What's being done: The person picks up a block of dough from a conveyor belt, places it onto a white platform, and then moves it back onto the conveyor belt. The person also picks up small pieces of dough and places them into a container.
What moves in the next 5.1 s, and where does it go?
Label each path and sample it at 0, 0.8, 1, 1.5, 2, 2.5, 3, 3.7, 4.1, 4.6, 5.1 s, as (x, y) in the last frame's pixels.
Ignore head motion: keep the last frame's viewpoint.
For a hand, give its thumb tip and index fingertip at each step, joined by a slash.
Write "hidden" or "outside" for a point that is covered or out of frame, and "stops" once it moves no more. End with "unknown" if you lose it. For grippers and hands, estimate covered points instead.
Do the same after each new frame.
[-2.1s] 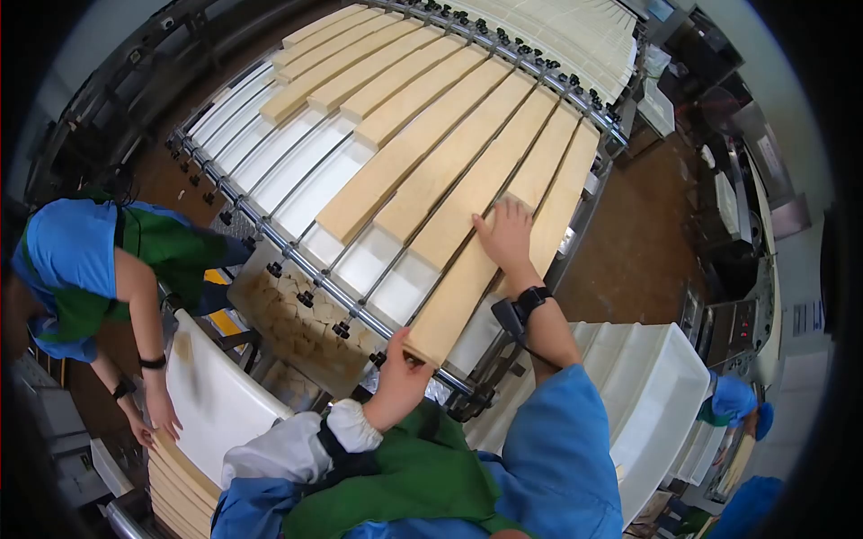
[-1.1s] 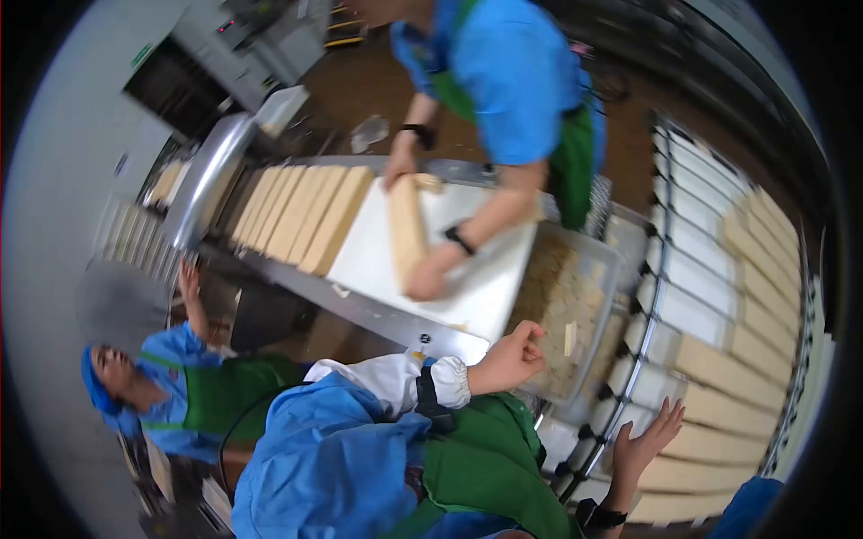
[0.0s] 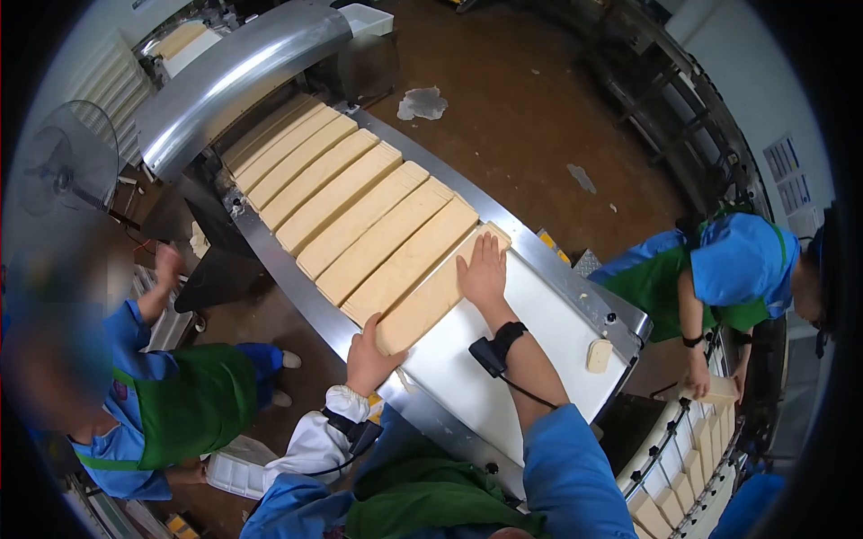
long dough block: (440, 290) (509, 374) (504, 384) (648, 467) (670, 487) (681, 499) (683, 507) stops
long dough block: (382, 239) (382, 239) (382, 239) hidden hidden hidden hidden (429, 275) (427, 283) (438, 297) (509, 384)
left hand: (406, 355)/(379, 315) (447, 393)/(452, 353) (445, 395)/(450, 358) (595, 454)/(614, 428) (662, 485)/(678, 460) (648, 464)/(662, 448) (612, 480)/(624, 460) (393, 335)/(359, 309) (397, 342)/(369, 311) (413, 351)/(390, 315) (458, 393)/(465, 357)
right hand: (458, 259)/(483, 236) (540, 369)/(572, 356) (528, 414)/(557, 372) (642, 474)/(660, 459) (662, 485)/(673, 490) (663, 476)/(674, 467) (649, 479)/(658, 468) (499, 337)/(509, 307) (446, 243)/(474, 221) (470, 247)/(501, 240) (527, 418)/(564, 374)

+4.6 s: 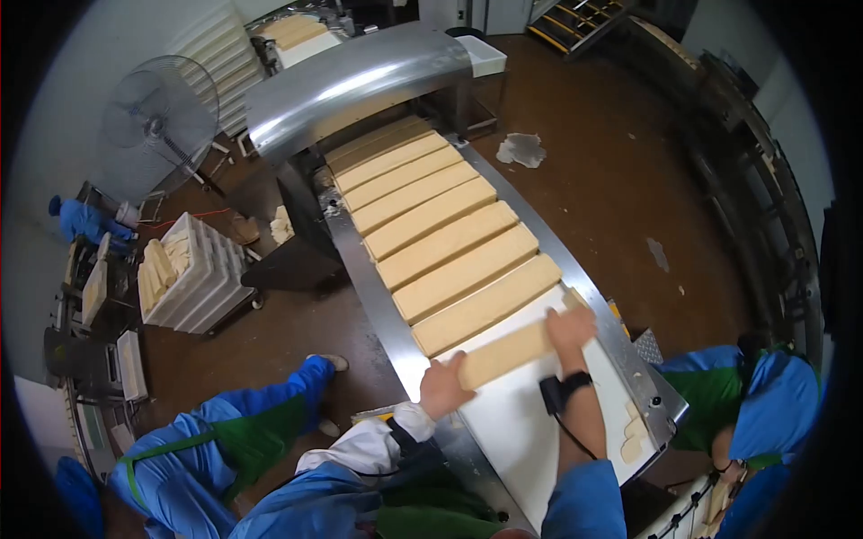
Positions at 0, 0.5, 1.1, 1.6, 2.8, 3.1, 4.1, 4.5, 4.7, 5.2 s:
long dough block: (510, 350) (543, 443) outside outside outside stops
long dough block: (485, 305) (485, 305) (485, 305) (485, 305) (485, 305) (511, 343) (543, 418) (548, 420) (549, 419) (553, 427)
left hand: (474, 395)/(462, 356) (501, 443)/(518, 412) outside/(663, 530) outside/(673, 536) (537, 467)/(536, 447) (471, 415)/(452, 380) (494, 425)/(500, 387) (494, 426)/(508, 384) (500, 427)/(510, 386) (501, 432)/(515, 394)
right hand: (551, 311)/(580, 310) (552, 481)/(600, 448) outside outside (607, 520)/(619, 509) (556, 372)/(580, 350) (604, 426)/(613, 418) (612, 440)/(622, 426) (587, 446)/(603, 419) (577, 450)/(598, 423)

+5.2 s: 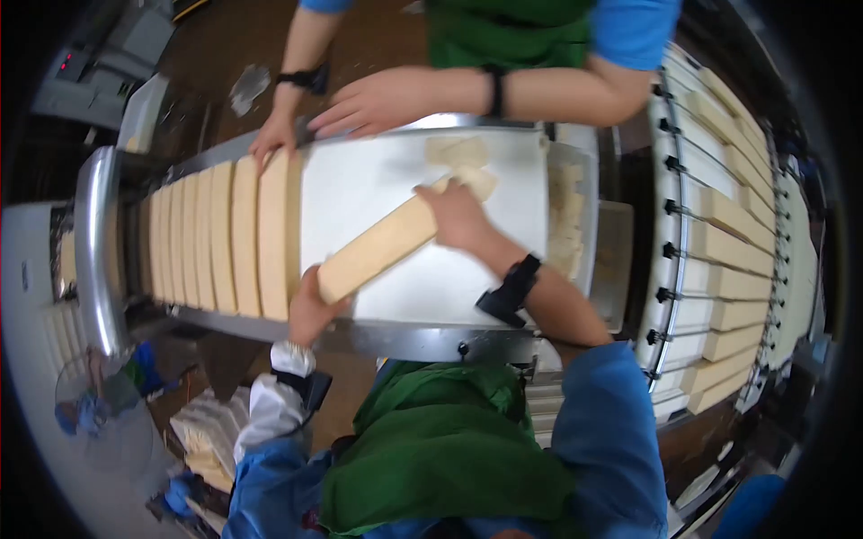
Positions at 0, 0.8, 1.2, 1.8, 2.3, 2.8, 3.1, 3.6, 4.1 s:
long dough block: (382, 245) (698, 340) (732, 338) (742, 345) (754, 368) (754, 368) (754, 368) hidden hidden
long dough block: (245, 236) (245, 236) (245, 236) (245, 236) (245, 236) (245, 236) (245, 236) (245, 236) (300, 237)
left hand: (349, 300)/(320, 266) (645, 356)/(664, 313) (687, 344)/(688, 302) (669, 324)/(677, 294) (645, 318)/(642, 283) (626, 332)/(614, 302) (631, 340)/(623, 310) (446, 321)/(412, 302) (314, 318)/(282, 307)
right hand: (437, 230)/(420, 190) (698, 336)/(711, 310) (708, 335)/(719, 325) (683, 329)/(709, 311) (693, 280)/(717, 268) (701, 275)/(733, 274) (671, 312)/(700, 296) (672, 288)/(695, 264) (292, 203)/(290, 167)

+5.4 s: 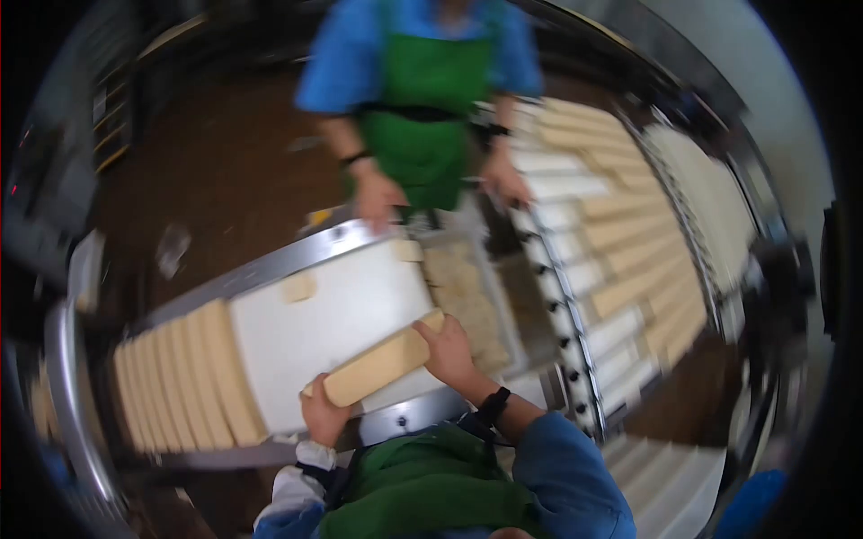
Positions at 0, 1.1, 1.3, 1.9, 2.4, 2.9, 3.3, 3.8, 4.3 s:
long dough block: (380, 364) (660, 317) (657, 316) (650, 315) hidden hidden hidden hidden hidden
long dough block: (208, 377) (208, 377) (208, 377) (208, 377) (208, 377) (239, 371) (247, 374) (331, 373) (586, 367)
small dough slice: hidden (586, 337) (581, 336) (533, 315) hidden hidden hidden hidden hidden
left hand: (348, 400)/(327, 374) (607, 341)/(595, 321) (599, 341)/(592, 321) (489, 357)/(464, 334) (283, 434)/(255, 436) (260, 425)/(233, 421) (273, 418)/(245, 413) (317, 413)/(295, 387) (528, 411)/(529, 364)
right hand: (427, 349)/(417, 326) (623, 342)/(626, 321) (614, 344)/(616, 324) (585, 330)/(592, 314) (277, 389)/(262, 365) (219, 342)/(213, 313) (221, 331)/(221, 298) (380, 368)/(359, 317) (612, 373)/(622, 342)

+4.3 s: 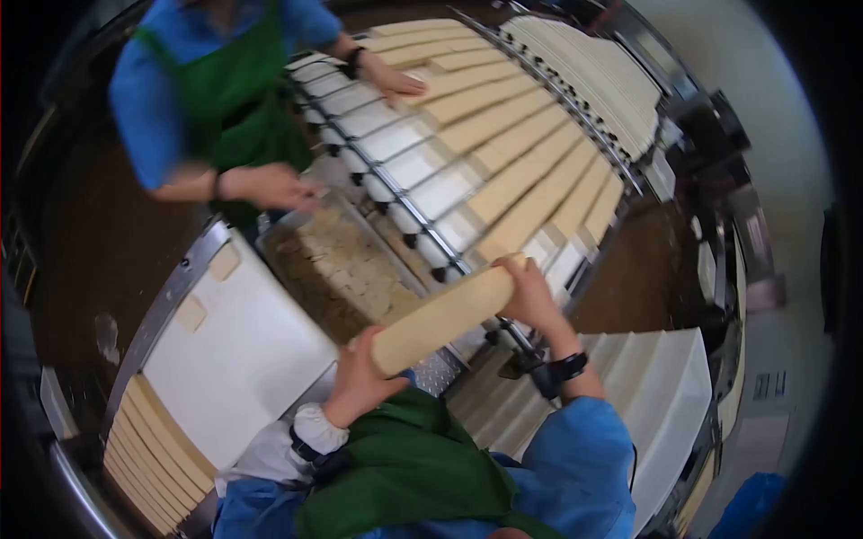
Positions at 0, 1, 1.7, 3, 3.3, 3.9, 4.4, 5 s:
long dough block: (442, 318) (590, 261) (563, 266) hidden hidden hidden hidden hidden
long dough block: (160, 451) (160, 451) (160, 451) (176, 434) (201, 400) (239, 372) (408, 215) (440, 187)
left hand: (402, 382)/(380, 331) (535, 312)/(526, 284) (351, 370)/(334, 354) (205, 472)/(187, 473) (217, 453)/(189, 438) (237, 409)/(210, 397) (383, 264)/(356, 228) (414, 211)/(391, 190)
right hand: (497, 305)/(496, 266) (561, 305)/(560, 272) (437, 313)/(416, 286) (144, 410)/(134, 380) (183, 354)/(185, 313) (260, 334)/(240, 324) (458, 201)/(436, 167) (438, 204)/(449, 199)

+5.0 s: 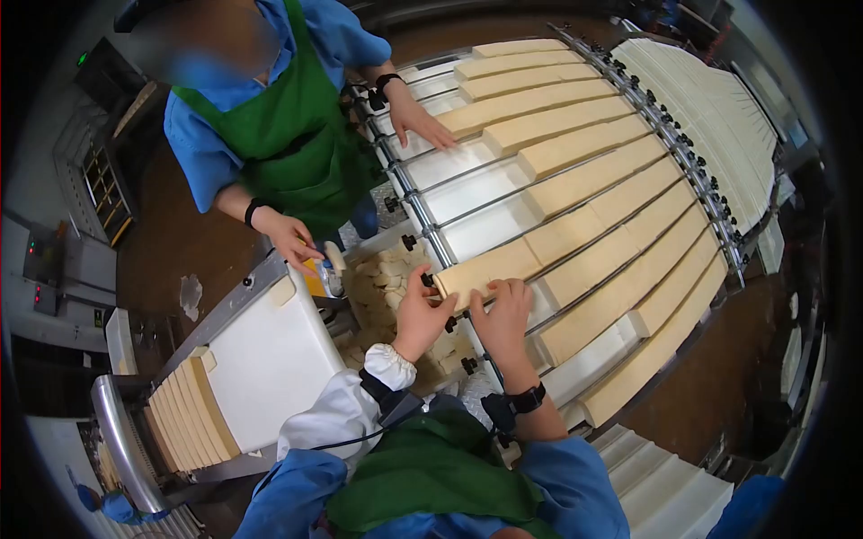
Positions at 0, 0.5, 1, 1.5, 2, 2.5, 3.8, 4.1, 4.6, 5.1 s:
long dough block: (487, 274) (521, 263) (530, 261) (530, 261) hidden hidden hidden hidden hidden hidden
long dough block: (197, 411) (197, 411) (197, 411) (197, 411) (197, 411) (223, 405) (366, 378) (531, 408) (597, 356) (619, 350)
small dough slice: (442, 290) (427, 312) hidden hidden hidden hidden hidden hidden hidden hidden
small dough slice: hidden hidden hidden hidden hidden hidden hidden hidden (547, 391) (494, 412)
left hand: (450, 297)/(431, 268) (420, 323)/(409, 290) (376, 362)/(358, 343) (307, 408)/(294, 393) (235, 456)/(218, 459) (229, 451)/(216, 448) (322, 422)/(305, 386) (481, 472)/(481, 422) (555, 401)/(549, 364) (489, 408)/(483, 376)
right hand: (477, 295)/(493, 290) (462, 313)/(489, 269) (509, 324)/(542, 277) (494, 305)/(513, 259) (207, 447)/(189, 433) (197, 389)/(189, 367) (401, 373)/(392, 339) (584, 394)/(578, 357) (596, 375)/(607, 340) (548, 391)/(559, 352)

